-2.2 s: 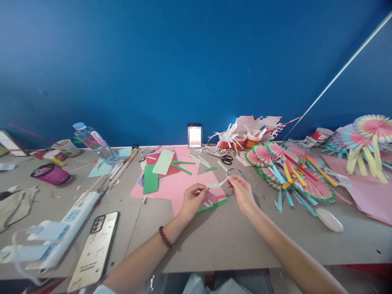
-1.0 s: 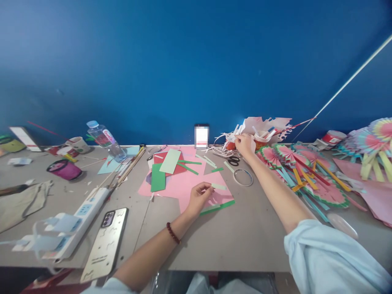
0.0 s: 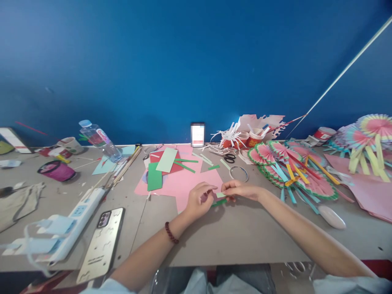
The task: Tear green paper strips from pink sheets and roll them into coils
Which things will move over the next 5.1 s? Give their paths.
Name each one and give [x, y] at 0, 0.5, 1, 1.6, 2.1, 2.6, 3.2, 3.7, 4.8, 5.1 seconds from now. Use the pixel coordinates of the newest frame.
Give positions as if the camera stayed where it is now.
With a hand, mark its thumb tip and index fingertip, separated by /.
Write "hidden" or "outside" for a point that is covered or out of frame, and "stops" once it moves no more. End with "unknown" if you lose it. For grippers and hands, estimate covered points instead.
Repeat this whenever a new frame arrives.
left hand: [212, 192]/[219, 191] [210, 191]/[215, 190] [211, 195]/[214, 189] [214, 197]/[214, 188] stops
right hand: [221, 196]/[225, 197] [222, 197]/[224, 200] [221, 198]/[223, 202] [222, 198]/[223, 202] [222, 197]/[222, 201] [222, 197]/[222, 201] [222, 198]/[226, 203] [227, 193]/[231, 199] [235, 193]/[232, 195] [225, 218]/[210, 205]

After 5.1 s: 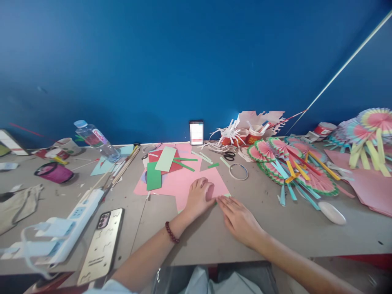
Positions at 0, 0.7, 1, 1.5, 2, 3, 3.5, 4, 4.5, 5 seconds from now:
pink paper sheet with green edge: [186, 188] [188, 185] [190, 184] [214, 188] [234, 199] [218, 193] [208, 207] stops
light green paper strip: [226, 195] [220, 198] [222, 198] [233, 204] [219, 216] [206, 221] [191, 227] stops
long green paper strip: [186, 159] [186, 159] [186, 159] [186, 159] [186, 159] [186, 159] [186, 159] [186, 159] [186, 159] [208, 176]
left hand: [215, 198]/[214, 188] [209, 196]/[214, 187] [211, 193]/[214, 186] [223, 209]/[226, 208] [212, 195]/[216, 190] [208, 191]/[205, 178] [203, 187]/[204, 179] [203, 188]/[206, 179] [202, 188]/[205, 179] [206, 181]/[207, 180]
right hand: [225, 215]/[210, 203] [240, 212]/[224, 199] [241, 211]/[228, 198] [245, 217]/[236, 207] [227, 250]/[216, 231] [222, 216]/[214, 203] [215, 200]/[207, 203] [192, 158]/[189, 158] [191, 159]/[191, 161] [207, 179]/[211, 177]

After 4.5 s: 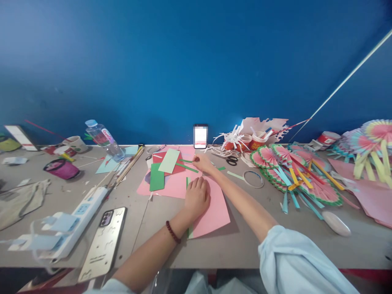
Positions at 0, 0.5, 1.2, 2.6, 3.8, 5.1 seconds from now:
thin tape roll: [254, 179] [254, 179] [253, 179] [221, 182] [229, 181] [227, 192]
long green paper strip: [189, 162] [211, 179] [217, 204] [218, 197] [207, 183] [215, 189]
left hand: [204, 191]/[208, 182] [209, 184]/[210, 183] [218, 190]/[213, 197] [218, 192]/[216, 201] [205, 178]/[204, 183] [213, 186]/[218, 187]
right hand: [194, 161]/[194, 164] [210, 182]/[214, 180] [262, 188]/[254, 184] [221, 192]/[215, 181] [227, 182]/[230, 185] [222, 193]/[221, 196]

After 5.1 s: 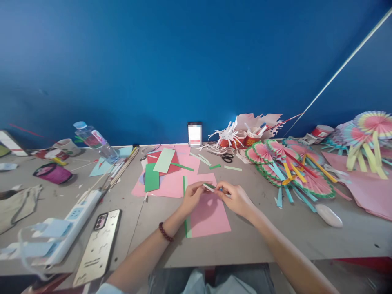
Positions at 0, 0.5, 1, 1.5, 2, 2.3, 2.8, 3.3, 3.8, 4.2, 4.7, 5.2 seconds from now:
left hand: [207, 185]/[212, 185] [207, 186]/[212, 185] [208, 187]/[213, 186] [210, 187]/[214, 187] [210, 188]/[215, 188] [210, 188]/[215, 188] [213, 189]/[217, 190] [210, 183]/[214, 189] [207, 180]/[211, 185] [207, 180]/[213, 184] [205, 179]/[213, 184] [210, 183]/[209, 194]

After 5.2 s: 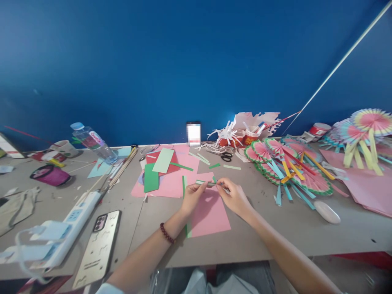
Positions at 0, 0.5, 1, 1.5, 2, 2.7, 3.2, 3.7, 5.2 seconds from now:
long green paper strip: [208, 183] [208, 183] [206, 182] [205, 181] [204, 181] [205, 181] [201, 186] [203, 194] [201, 186]
left hand: [210, 182]/[209, 193] [208, 181]/[211, 184] [205, 179]/[209, 182] [210, 182]/[212, 187] [206, 180]/[212, 182] [208, 182]/[213, 184] [215, 188]/[215, 187] [216, 190]/[214, 187] [208, 184]/[211, 195]

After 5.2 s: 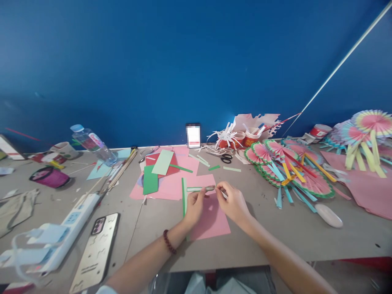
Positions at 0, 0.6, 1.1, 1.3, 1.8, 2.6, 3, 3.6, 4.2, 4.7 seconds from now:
thin tape roll: [223, 194] [220, 195] [220, 195] [220, 195] [220, 194] [223, 193] [222, 192] [242, 176] [222, 184] [225, 181]
long green paper strip: [201, 189] [207, 201] [208, 204] [208, 204] [206, 202] [202, 192] [203, 194] [229, 248] [201, 193] [205, 189]
left hand: [207, 186]/[210, 198] [215, 193]/[215, 191] [215, 194]/[216, 191] [216, 193]/[216, 191] [214, 191]/[214, 191] [213, 190]/[214, 189] [212, 191]/[213, 190] [232, 224]/[231, 225] [213, 189]/[214, 194] [208, 183]/[210, 194]
right hand: [218, 189]/[217, 192] [218, 192]/[217, 195] [218, 191]/[217, 196] [218, 191]/[217, 196] [218, 190]/[216, 194] [217, 190]/[216, 192] [217, 191]/[215, 194] [233, 178]/[233, 181] [218, 189]/[218, 179] [219, 185]/[222, 177]

